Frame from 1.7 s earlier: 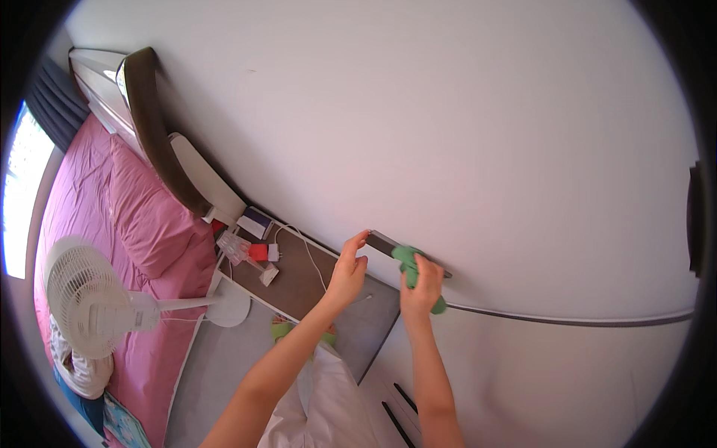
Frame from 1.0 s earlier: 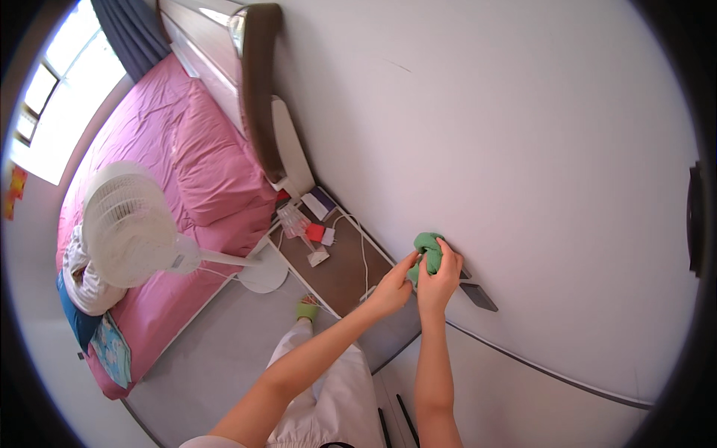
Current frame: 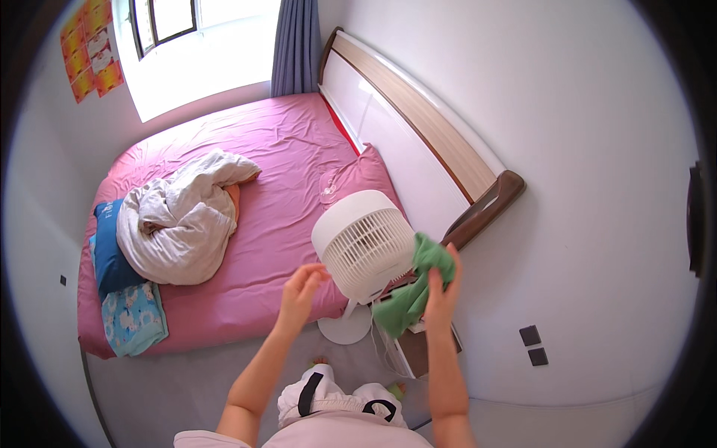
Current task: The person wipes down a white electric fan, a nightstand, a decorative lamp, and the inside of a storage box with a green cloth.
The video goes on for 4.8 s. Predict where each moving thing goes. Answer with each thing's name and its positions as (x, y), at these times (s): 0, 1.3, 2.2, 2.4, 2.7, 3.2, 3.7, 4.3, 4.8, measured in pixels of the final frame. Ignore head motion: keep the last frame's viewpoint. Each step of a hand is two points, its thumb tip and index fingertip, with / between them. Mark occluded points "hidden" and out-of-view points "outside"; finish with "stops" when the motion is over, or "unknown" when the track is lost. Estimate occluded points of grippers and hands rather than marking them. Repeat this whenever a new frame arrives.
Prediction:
green cloth: (416, 286) (409, 437) outside outside outside outside outside (356, 431) (364, 424)
white pedestal fan: (361, 252) (356, 286) (383, 400) (365, 384) (338, 394) (331, 445) (331, 445) (322, 438) (339, 439)
left hand: (319, 274)/(326, 268) (361, 334)/(359, 324) (366, 421)/(368, 408) (355, 417)/(359, 404) (320, 422)/(329, 410) outside (316, 399)/(336, 384) (320, 422)/(335, 396) (309, 436)/(330, 414)
right hand: (435, 267)/(448, 247) (421, 439)/(432, 435) outside outside outside outside outside (364, 392)/(374, 370) (356, 383)/(357, 370)

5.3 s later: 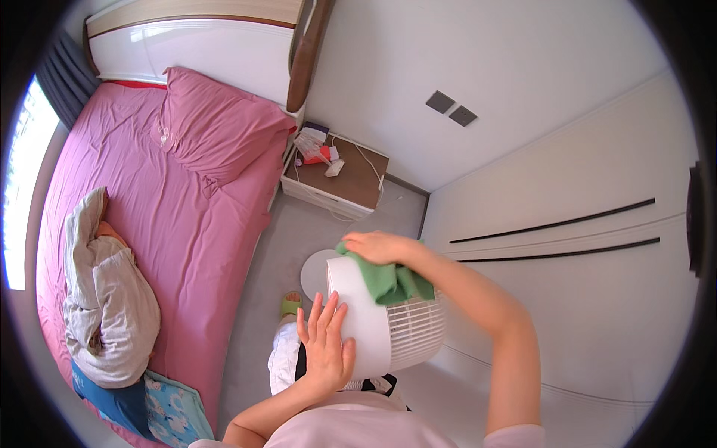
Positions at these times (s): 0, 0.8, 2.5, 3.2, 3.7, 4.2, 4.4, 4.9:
green cloth: (390, 279) (437, 291) (425, 333) (343, 320) (423, 331) (408, 337) (418, 327) (368, 272)
white pedestal fan: (381, 314) (405, 312) (412, 310) (399, 306) (397, 303) (385, 307) (396, 315) (420, 318)
left hand: (345, 340)/(342, 307) (367, 297)/(376, 266) (387, 310)/(408, 265) (384, 299)/(402, 254) (379, 306)/(401, 262) (375, 301)/(389, 251) (372, 312)/(380, 260) (377, 329)/(368, 273)
right hand: (346, 247)/(342, 241) (428, 296)/(446, 272) (418, 339)/(434, 323) (366, 295)/(362, 277) (401, 328)/(437, 319) (389, 345)/(419, 334) (401, 338)/(427, 318) (367, 257)/(377, 235)

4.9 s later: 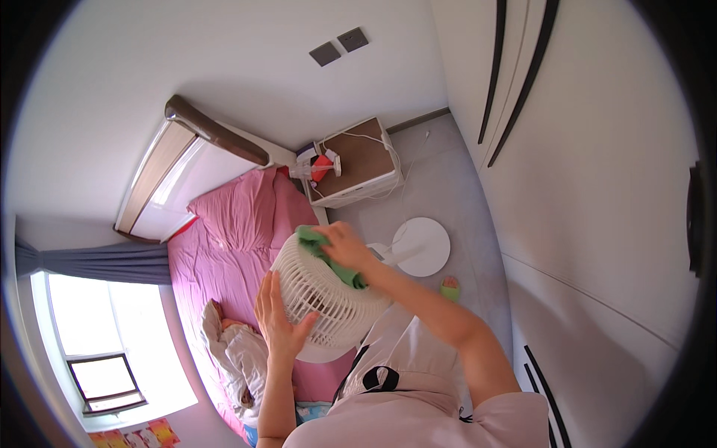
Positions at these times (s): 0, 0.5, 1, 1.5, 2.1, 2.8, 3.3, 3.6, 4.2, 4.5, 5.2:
green cloth: (330, 256) (339, 242) (391, 239) (396, 251) (399, 325) (356, 306) (363, 268) (360, 263) (375, 267) (378, 269) (391, 258)
white pedestal fan: (333, 291) (342, 285) (346, 280) (341, 283) (356, 267) (432, 239) (431, 185) (375, 181) (393, 188) (371, 187) (361, 200)
left hand: (320, 311)/(274, 273) (330, 311)/(282, 271) (328, 309)/(281, 268) (323, 299)/(281, 260) (294, 310)/(269, 285) (356, 311)/(351, 298) (361, 275)/(352, 260) (357, 268)/(351, 252) (385, 269)/(369, 267) (390, 263)/(365, 264) (396, 263)/(398, 263)
right hand: (320, 245)/(315, 223) (341, 239)/(331, 220) (389, 233)/(386, 223) (391, 238)/(388, 229) (411, 306)/(408, 294) (411, 298)/(423, 280) (407, 241)/(413, 224) (394, 241)/(398, 229) (398, 245)/(402, 229) (392, 242)/(399, 227) (393, 243)/(396, 233)

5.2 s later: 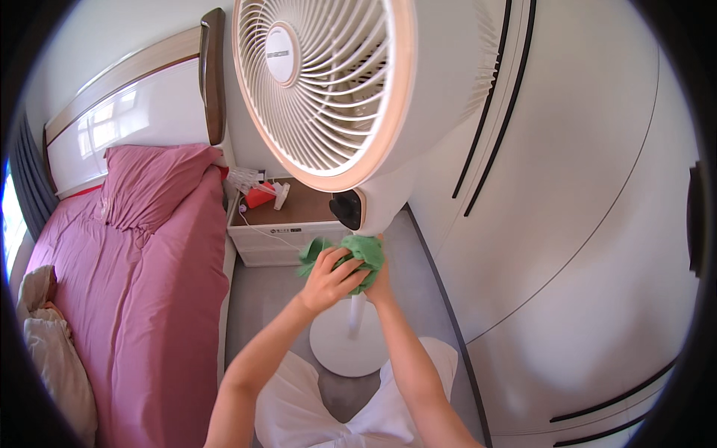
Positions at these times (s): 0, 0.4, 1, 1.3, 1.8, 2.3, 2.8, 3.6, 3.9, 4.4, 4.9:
green cloth: (352, 260) (311, 243) (343, 233) (340, 226) (377, 301) (403, 193) (393, 200) (373, 196) (356, 263) (354, 265) (353, 255)
white pedestal fan: (358, 118) (340, 129) (398, 105) (406, 107) (365, 119) (357, 121) (320, 124) (299, 119) (308, 134) (289, 136) (303, 163)
left hand: (356, 276)/(364, 269) (296, 227)/(273, 208) (334, 205)/(335, 195) (338, 175)/(350, 173) (352, 297)/(362, 270) (365, 278)/(350, 245) (355, 281)/(347, 250) (352, 277)/(344, 253) (347, 281)/(348, 264) (340, 298)/(341, 275) (324, 299)/(321, 267)
right hand: (351, 255)/(360, 236) (341, 254)/(353, 244) (358, 248)/(373, 223) (359, 250)/(370, 236) (380, 303)/(395, 278) (405, 204)/(431, 176) (391, 212)/(400, 188) (360, 213)/(354, 195) (348, 280)/(349, 264) (347, 270)/(360, 239) (337, 271)/(364, 229)

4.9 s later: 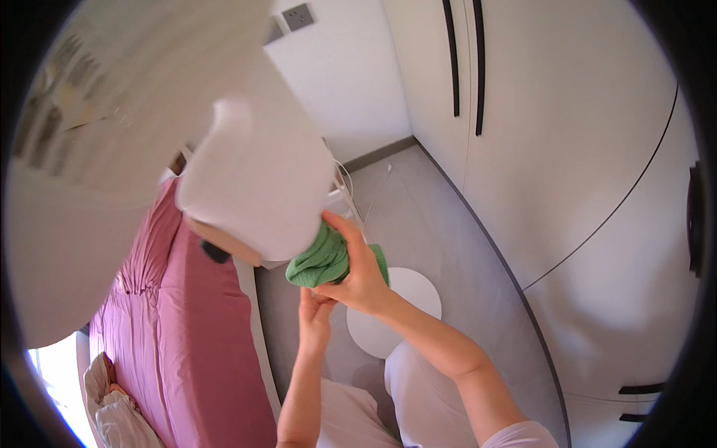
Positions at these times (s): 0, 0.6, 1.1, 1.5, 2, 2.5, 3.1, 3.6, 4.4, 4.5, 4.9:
green cloth: (325, 258) (373, 294) (379, 301) (396, 308) (395, 272) (423, 316) (423, 279) (413, 321) (383, 340) (385, 335) (383, 324)
white pedestal fan: (224, 168) (326, 249) (327, 263) (328, 266) (326, 272) (337, 276) (345, 275) (345, 278) (358, 287) stops
left hand: (331, 302)/(315, 266) (337, 313)/(338, 289) (369, 297)/(361, 276) (371, 299)/(362, 280) (369, 303)/(361, 283) (373, 305)/(361, 281) (374, 300)/(364, 277) (372, 302)/(361, 279) (373, 338)/(362, 318) (385, 346)/(375, 326) (399, 326)/(394, 306)
right hand: (315, 283)/(326, 219) (362, 304)/(373, 274) (372, 310)/(378, 283) (397, 315)/(396, 293) (386, 282)/(381, 268) (409, 325)/(404, 311) (422, 288)/(421, 273) (420, 321)/(409, 312) (395, 340)/(393, 324) (402, 335)/(400, 319) (418, 321)/(419, 307)

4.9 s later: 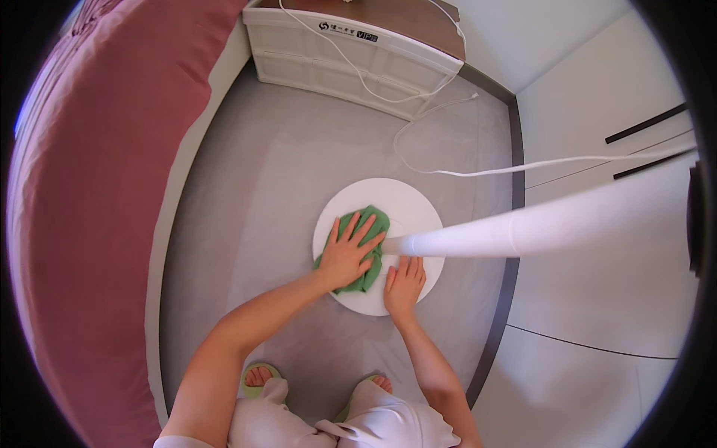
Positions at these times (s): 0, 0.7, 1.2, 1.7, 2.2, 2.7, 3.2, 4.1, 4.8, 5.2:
green cloth: (355, 246) (378, 201) (323, 281) (385, 313) (445, 184) (477, 313) hidden hidden (486, 299) hidden
left hand: (372, 262)/(385, 235) (396, 204)/(401, 180) (326, 291)/(324, 261) (384, 328)/(378, 289) (423, 266)/(430, 187) (545, 238)/(511, 135) unknown
right hand: (393, 269)/(405, 254) (391, 272)/(404, 257) (390, 263)/(403, 245) (388, 305)/(393, 282) (456, 183)/(434, 172) (496, 294)/(474, 287) unknown

